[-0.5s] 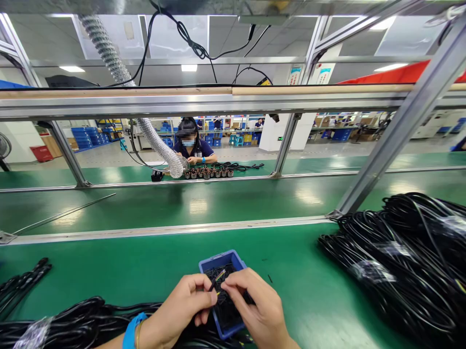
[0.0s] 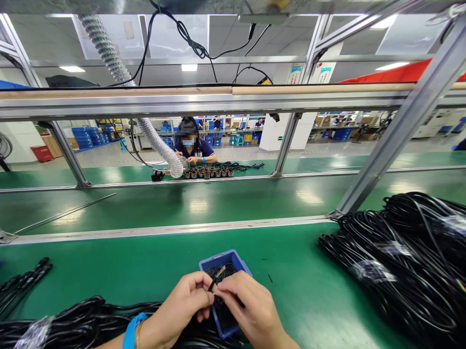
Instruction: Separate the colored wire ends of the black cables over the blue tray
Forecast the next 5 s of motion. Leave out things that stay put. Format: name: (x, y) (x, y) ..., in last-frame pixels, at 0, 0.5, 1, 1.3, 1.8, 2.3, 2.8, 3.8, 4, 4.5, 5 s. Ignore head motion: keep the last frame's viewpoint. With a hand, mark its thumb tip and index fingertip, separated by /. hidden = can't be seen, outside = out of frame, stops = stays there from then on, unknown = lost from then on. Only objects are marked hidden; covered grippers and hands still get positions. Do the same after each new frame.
bunch of black cables with colored wire ends: (214, 281) (206, 282) (199, 278) (197, 278) (211, 275) (223, 272) (215, 282) (216, 297) stops
left hand: (215, 297)/(214, 294) (222, 298)/(208, 291) (221, 291)/(208, 288) (221, 293)/(204, 289) unknown
right hand: (223, 287)/(218, 293) (218, 287)/(214, 282) (215, 290)/(214, 279) (213, 291)/(218, 296) (220, 293)/(212, 278) (229, 275)/(220, 279) (233, 269)/(229, 276) (228, 279)/(227, 290) (229, 280)/(227, 290) (228, 282)/(227, 293) (228, 282)/(227, 294)

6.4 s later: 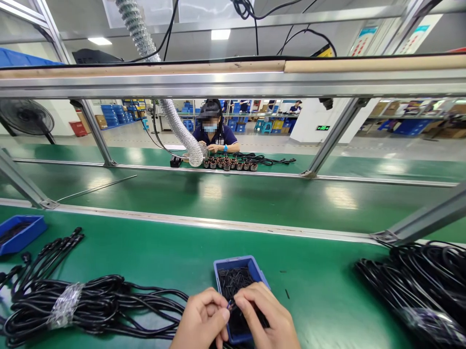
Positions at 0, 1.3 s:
right hand: (240, 298)/(235, 308) (242, 294)/(235, 283)

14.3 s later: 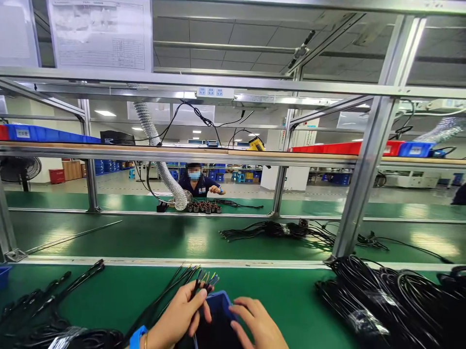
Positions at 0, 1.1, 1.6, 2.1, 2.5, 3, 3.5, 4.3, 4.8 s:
bunch of black cables with colored wire ends: (198, 289) (207, 297) (206, 301) (207, 303) stops
left hand: (208, 285)/(211, 291) (215, 303)/(212, 310) (217, 308)/(211, 313) (220, 310)/(213, 316) (217, 311)/(213, 318) (220, 312)/(213, 318) (222, 309)/(215, 318) (221, 314)/(215, 322) (223, 312)/(214, 322)
right hand: (233, 323)/(222, 313) (222, 310)/(215, 313) (229, 299)/(226, 311) (226, 301)/(224, 313) stops

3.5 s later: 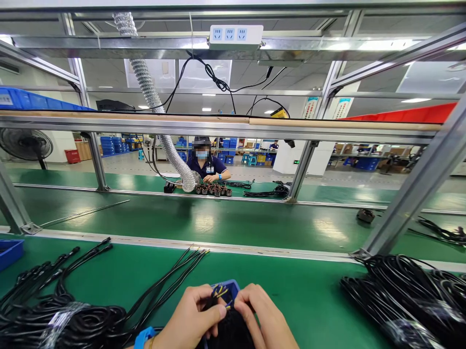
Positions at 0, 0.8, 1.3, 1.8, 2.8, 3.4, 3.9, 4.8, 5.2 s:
left hand: (234, 310)/(224, 315) (232, 314)/(225, 320) (236, 314)/(224, 320) (234, 321)/(225, 323) (224, 299)/(219, 299) (223, 296)/(216, 309) (226, 301)/(218, 310) stops
right hand: (238, 300)/(236, 314) (239, 299)/(235, 300) (237, 301)/(234, 305) (232, 309)/(235, 315) (230, 337)/outside (227, 310)/(219, 314) (239, 297)/(233, 305) (239, 299)/(234, 308) (238, 300)/(233, 309)

